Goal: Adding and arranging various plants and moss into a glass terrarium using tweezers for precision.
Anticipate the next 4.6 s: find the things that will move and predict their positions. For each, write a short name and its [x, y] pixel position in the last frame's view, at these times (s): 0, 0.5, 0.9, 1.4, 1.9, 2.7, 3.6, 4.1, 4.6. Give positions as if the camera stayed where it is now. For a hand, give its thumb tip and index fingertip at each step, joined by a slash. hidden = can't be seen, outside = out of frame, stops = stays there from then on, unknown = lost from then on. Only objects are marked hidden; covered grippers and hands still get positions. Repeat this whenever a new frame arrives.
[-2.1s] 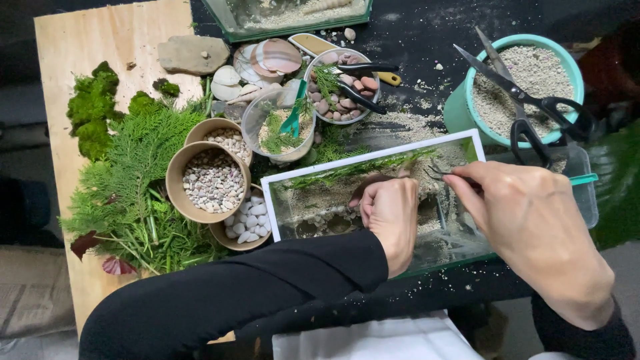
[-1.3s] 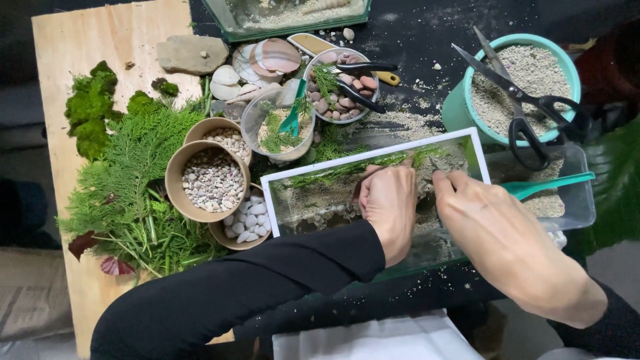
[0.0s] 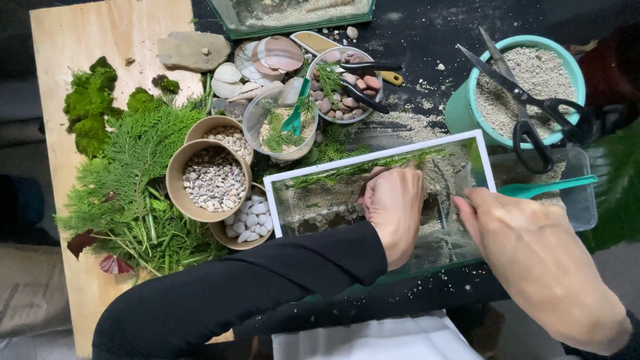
small green plant sprig: [424, 156] [418, 158] [418, 159] [416, 161] [416, 160] hidden [438, 161] hidden hidden
left hand: [390, 181]/[381, 160] [390, 190]/[381, 222] [413, 168]/[427, 145] [376, 139]/[380, 124] [373, 143]/[379, 130] [394, 167]/[408, 164] [391, 152]/[385, 170] [408, 152]/[479, 130] [413, 160]/[480, 132]
right hand: [457, 209]/[482, 225] [455, 200]/[474, 217] [473, 204]/[457, 200] [463, 187]/[459, 201] [456, 178]/[458, 195] [465, 178]/[457, 183] [474, 182]/[470, 196] [467, 176]/[462, 187] [458, 177]/[453, 184]

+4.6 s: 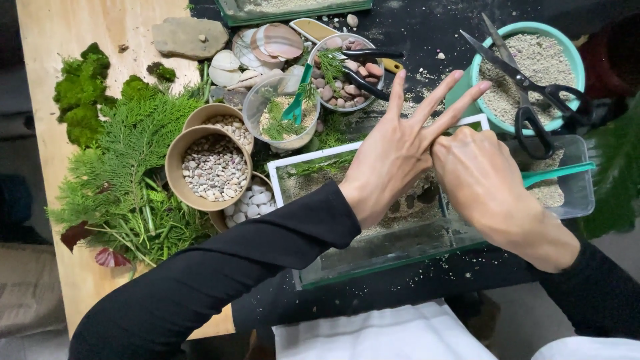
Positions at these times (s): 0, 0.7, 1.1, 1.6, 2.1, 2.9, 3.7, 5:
left hand: [415, 144]/[483, 114] [413, 142]/[459, 118] [407, 141]/[421, 131] [411, 141]/[477, 113] [401, 141]/[395, 149] [411, 150]/[408, 150] [399, 144]/[392, 155] [419, 140]/[398, 154]
right hand: [459, 162]/[454, 169] [473, 166]/[468, 178] [473, 162]/[468, 175] [468, 159]/[460, 167] [468, 164]/[479, 186] [472, 160]/[469, 171] [486, 176]/[483, 184] [476, 175]/[514, 203]

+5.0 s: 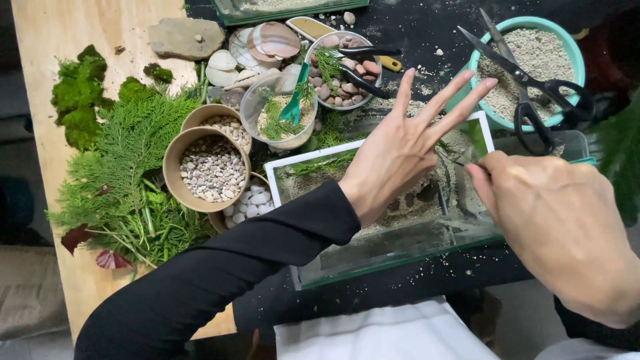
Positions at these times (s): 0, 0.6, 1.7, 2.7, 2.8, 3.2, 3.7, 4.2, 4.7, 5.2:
metal tweezers: [461, 164] [448, 165] hidden hidden hidden hidden hidden hidden hidden hidden
left hand: [417, 136]/[395, 151] [424, 146]/[423, 144] [404, 140]/[423, 127] [416, 143]/[454, 124] [417, 145]/[454, 120] [421, 146]/[468, 117] [416, 144]/[484, 119] [412, 147]/[481, 121] [413, 139]/[478, 122] [416, 141]/[483, 120]
right hand: [474, 171]/[513, 199] [467, 174]/[477, 185] [466, 162]/[475, 180] [471, 159]/[472, 179] [471, 160]/[473, 179] [468, 161]/[464, 179] [466, 164]/[458, 177] [457, 158]/[451, 167] [474, 167]/[463, 181] [468, 161]/[462, 176]

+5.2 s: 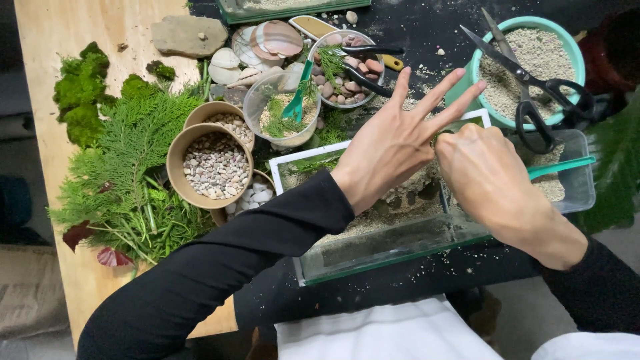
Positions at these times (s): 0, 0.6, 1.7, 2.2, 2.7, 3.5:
metal tweezers: hidden hidden [465, 161] [487, 172] [491, 179] [488, 184]
left hand: [419, 140]/[486, 119] [411, 144]/[484, 119] [403, 137]/[385, 159] [421, 136]/[404, 161] [419, 122]/[414, 140] [418, 126]/[410, 152]
right hand: [470, 160]/[464, 176] [459, 157]/[451, 164] [475, 173]/[501, 183] [499, 185]/[503, 169] [498, 192]/[501, 173] [496, 196]/[497, 178]

